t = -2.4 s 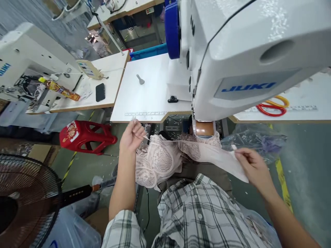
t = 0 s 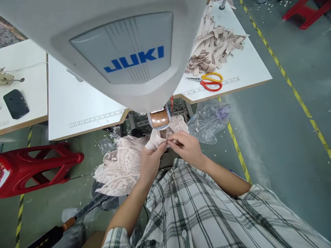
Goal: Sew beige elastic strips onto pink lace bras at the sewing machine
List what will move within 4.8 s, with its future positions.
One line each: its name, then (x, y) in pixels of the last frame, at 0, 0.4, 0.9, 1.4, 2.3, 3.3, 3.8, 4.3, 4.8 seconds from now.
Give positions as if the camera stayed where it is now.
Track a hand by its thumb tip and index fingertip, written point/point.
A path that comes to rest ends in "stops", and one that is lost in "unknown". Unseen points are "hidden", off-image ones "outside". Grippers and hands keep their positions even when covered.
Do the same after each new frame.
pink lace bra: (164, 136) (169, 136) (169, 136) (169, 136) (174, 134) (167, 137) (153, 128) (159, 125) (162, 125)
left hand: (167, 142)/(166, 135) (171, 149)/(172, 145) (173, 147)/(174, 143) (170, 143)/(172, 148) (177, 146)/(177, 148) (144, 146)/(153, 132) (161, 143)/(156, 122) (160, 138)/(164, 121) (166, 134)/(164, 118)
right hand: (169, 141)/(167, 142) (175, 147)/(176, 150) (176, 148)/(177, 150) (176, 145)/(174, 146) (180, 145)/(178, 141) (177, 137)/(173, 137) (167, 116)/(172, 120) (166, 115)/(166, 117) (166, 113)/(165, 115)

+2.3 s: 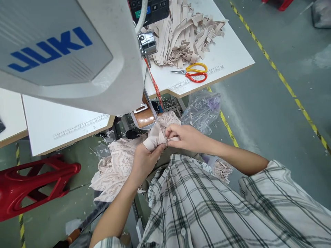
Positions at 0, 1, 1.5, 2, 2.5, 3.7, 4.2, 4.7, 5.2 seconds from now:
pink lace bra: (160, 132) (150, 136) (135, 129) (142, 125) (144, 124) (142, 125) (145, 123) (151, 120) (151, 120)
left hand: (165, 144)/(166, 146) (126, 150)/(138, 133) (147, 143)/(135, 123) (147, 138)/(147, 120) (151, 134)/(147, 117) (148, 128)/(142, 118) (149, 126)/(138, 114) (153, 125)/(140, 111) (153, 125)/(143, 112)
right hand: (168, 143)/(166, 138) (160, 136)/(157, 136) (148, 115)/(153, 118) (146, 114)/(147, 116) (147, 112)/(146, 114) unknown

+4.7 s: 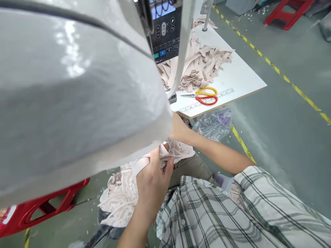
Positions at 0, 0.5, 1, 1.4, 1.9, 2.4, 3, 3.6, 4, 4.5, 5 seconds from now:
pink lace bra: (167, 152) (167, 152) (164, 154) (184, 159) (188, 160) (173, 167) (170, 172) (179, 159) (165, 169) (163, 171) (157, 176)
red and yellow scissors: (203, 96) (203, 96) (203, 96) (203, 96) (203, 96) (203, 96) (203, 96) (202, 95) (208, 127) (184, 176) (183, 185)
left hand: (169, 156)/(157, 142) (169, 157)/(159, 143) (169, 163)/(142, 145) (201, 189)/(180, 167) (187, 193)/(191, 183) (167, 171)/(169, 178) (164, 172)/(166, 181) (168, 166)/(165, 175) (155, 170)/(156, 174) (158, 175)/(160, 183) (148, 178)/(150, 184)
right hand: (157, 122)/(149, 117) (156, 122)/(150, 116) (167, 132)/(167, 125) (184, 160)/(183, 165) (184, 185)/(191, 189) (173, 168)/(167, 163) (167, 171)/(163, 168) (204, 110)/(196, 104) (207, 137)/(203, 128) (186, 182)/(179, 174) (188, 191)/(180, 177)

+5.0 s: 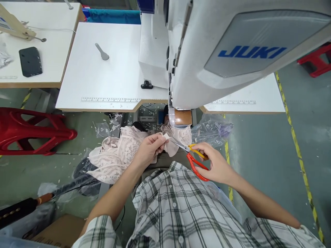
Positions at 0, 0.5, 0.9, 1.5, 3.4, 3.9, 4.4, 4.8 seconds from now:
pink lace bra: (175, 139) (174, 137) (175, 138) (186, 140) (179, 123) (181, 123) (183, 123) (191, 122)
red and yellow scissors: (193, 156) (186, 152) (197, 152) (249, 93) stops
left hand: (168, 137)/(163, 145) (169, 137)/(167, 145) (168, 134)/(166, 142) (183, 143)/(179, 150) (185, 130)/(182, 115) (185, 131)/(184, 116) (186, 131)/(183, 114) (189, 132)/(188, 114)
right hand: (194, 164)/(190, 150) (187, 155)/(181, 145) (199, 152)/(193, 145) (189, 142)/(183, 142) unknown

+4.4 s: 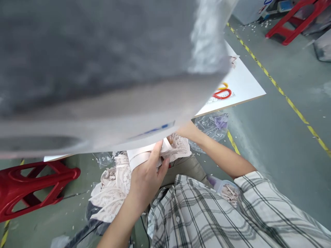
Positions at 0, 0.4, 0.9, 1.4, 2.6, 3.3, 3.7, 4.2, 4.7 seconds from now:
pink lace bra: (160, 149) (160, 148) (157, 148) (154, 150) (176, 150) (173, 154) (176, 158) (174, 145) (170, 142)
left hand: (165, 157)/(159, 140) (167, 159)/(162, 140) (166, 158)/(157, 140) (165, 156)/(154, 140) (180, 185)/(192, 167) (172, 182)/(175, 189) unknown

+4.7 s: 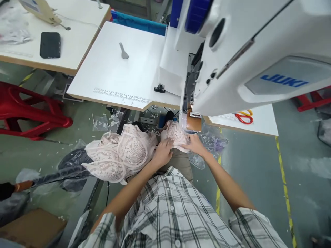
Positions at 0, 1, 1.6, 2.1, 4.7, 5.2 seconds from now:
pink lace bra: (176, 136) (196, 136) stops
pink lace bra: (124, 153) (178, 181) (193, 162) (195, 160) (180, 145) (181, 145)
beige elastic strip: hidden hidden (246, 74) (283, 67) hidden hidden
left hand: (168, 149)/(172, 142) (201, 156)/(192, 156) (223, 148)/(205, 157) (216, 152)/(207, 158) (203, 121)/(203, 121) (202, 122)/(202, 121)
right hand: (181, 143)/(183, 131) (199, 192)/(198, 189) (251, 70)/(253, 72) (295, 57)/(290, 59) (207, 103)/(210, 104) (207, 103)/(211, 104)

